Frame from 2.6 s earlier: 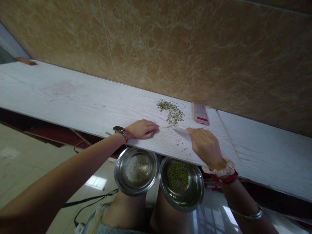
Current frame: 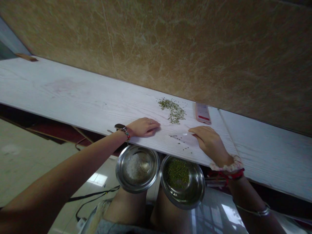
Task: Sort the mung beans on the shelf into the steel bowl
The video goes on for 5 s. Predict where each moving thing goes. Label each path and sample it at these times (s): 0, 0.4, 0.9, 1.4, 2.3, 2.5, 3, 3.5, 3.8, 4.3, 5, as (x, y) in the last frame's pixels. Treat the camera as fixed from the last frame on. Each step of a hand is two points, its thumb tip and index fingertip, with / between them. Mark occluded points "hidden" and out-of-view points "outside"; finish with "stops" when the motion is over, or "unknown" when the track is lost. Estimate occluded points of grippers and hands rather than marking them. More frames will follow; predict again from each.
clear plastic scraper: (181, 136) (181, 143) (193, 140) (184, 155) (189, 121) (185, 116) (184, 120) (182, 121) (183, 127) (190, 134) (193, 141)
left hand: (154, 131)/(159, 129) (155, 134)/(158, 133) (154, 136)/(159, 135) (154, 136)/(160, 136) (153, 127)/(156, 118) (150, 120)/(151, 113) (146, 119)/(148, 114) (147, 119)/(149, 114) (148, 120)/(151, 114) stops
right hand: (195, 134)/(186, 133) (195, 139)/(187, 141) (208, 143)/(198, 139) (205, 165)/(191, 160) (200, 121)/(194, 119) (196, 115)/(189, 114) (194, 121)/(186, 120) (192, 123)/(184, 122) (194, 134)/(185, 133) (205, 145)/(195, 140) (209, 148)/(197, 144)

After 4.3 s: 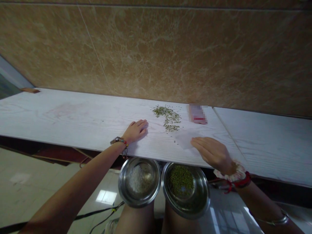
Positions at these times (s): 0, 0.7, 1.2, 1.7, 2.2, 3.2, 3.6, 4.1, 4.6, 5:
clear plastic scraper: (184, 139) (187, 145) (187, 143) (185, 141) (183, 142) (184, 144) (184, 141) (182, 140) (174, 134) (173, 137)
left hand: (145, 130)/(148, 124) (144, 129)/(148, 124) (144, 129)/(147, 123) (144, 129)/(147, 123) (144, 129)/(148, 124) (144, 129)/(147, 124) (144, 129)/(147, 123) (145, 130)/(148, 125) (149, 136)/(153, 130) (149, 135)/(153, 129)
right hand: (200, 147)/(189, 144) (203, 150)/(192, 148) (203, 148)/(192, 145) (202, 145)/(191, 144) (202, 146)/(189, 144) (202, 148)/(189, 145) (199, 144)/(189, 141) (197, 144)/(187, 140) (184, 135)/(176, 132) (186, 138)/(177, 136)

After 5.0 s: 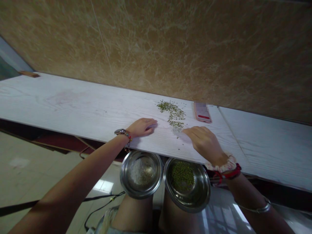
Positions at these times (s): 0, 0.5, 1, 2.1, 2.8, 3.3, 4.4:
clear plastic scraper: (178, 133) (181, 136) (184, 139) (180, 143) (187, 151) (176, 148) (194, 165)
right hand: (192, 135)/(183, 132) (194, 137)/(185, 136) (199, 140)/(189, 138) (195, 142)/(184, 141) (204, 153)/(191, 149) (192, 144)/(181, 147) (217, 170)/(201, 170)

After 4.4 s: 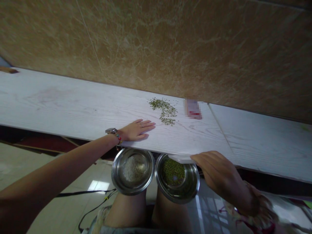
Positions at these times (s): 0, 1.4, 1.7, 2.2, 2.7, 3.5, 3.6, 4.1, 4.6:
clear plastic scraper: (181, 159) (173, 117) (174, 116) (176, 116) (176, 116) (172, 117) stops
left hand: (148, 136)/(155, 128) (142, 125)/(144, 120) (142, 125)/(144, 119) (140, 119)/(144, 113) stops
right hand: (202, 162)/(188, 162) (182, 117)/(175, 118) (184, 117)/(178, 116) (185, 116)/(179, 115) (185, 117)/(178, 115) (182, 118)/(174, 117) (184, 117)/(176, 115) stops

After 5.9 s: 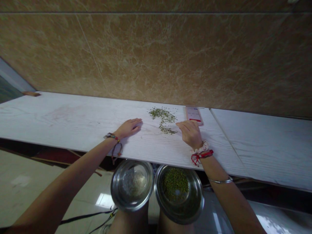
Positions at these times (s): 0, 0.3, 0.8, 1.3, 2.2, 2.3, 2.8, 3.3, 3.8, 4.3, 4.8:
clear plastic scraper: (171, 127) (172, 130) (172, 131) (174, 131) (180, 137) (182, 135) (185, 137) (187, 149) (195, 147) (197, 155) (197, 161)
left hand: (139, 127)/(142, 123) (139, 127)/(142, 123) (139, 127)/(142, 123) (146, 133)/(144, 125) stops
right hand: (181, 127)/(174, 126) (182, 129)/(175, 127) (182, 130)/(175, 128) (182, 129)/(176, 128) (191, 135)/(185, 133) (191, 134)/(186, 131) (196, 138)/(190, 136) (204, 153)/(192, 150) (210, 151)/(200, 146) (214, 163)/(202, 156) (217, 175)/(205, 165)

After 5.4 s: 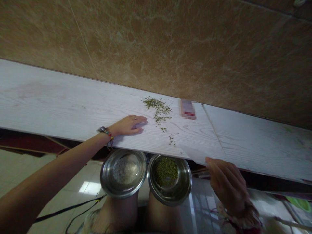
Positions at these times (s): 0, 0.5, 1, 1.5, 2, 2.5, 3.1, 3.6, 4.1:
clear plastic scraper: (195, 156) (188, 167) (189, 153) (188, 153) (186, 151) (185, 147) (187, 151) stops
right hand: (212, 170)/(204, 160) (207, 178)/(195, 170) (206, 161)/(195, 153) (206, 161)/(195, 154) (203, 159)/(191, 153) (203, 156)/(191, 148) (205, 161)/(194, 153) (203, 157)/(191, 150) (202, 158)/(191, 152)

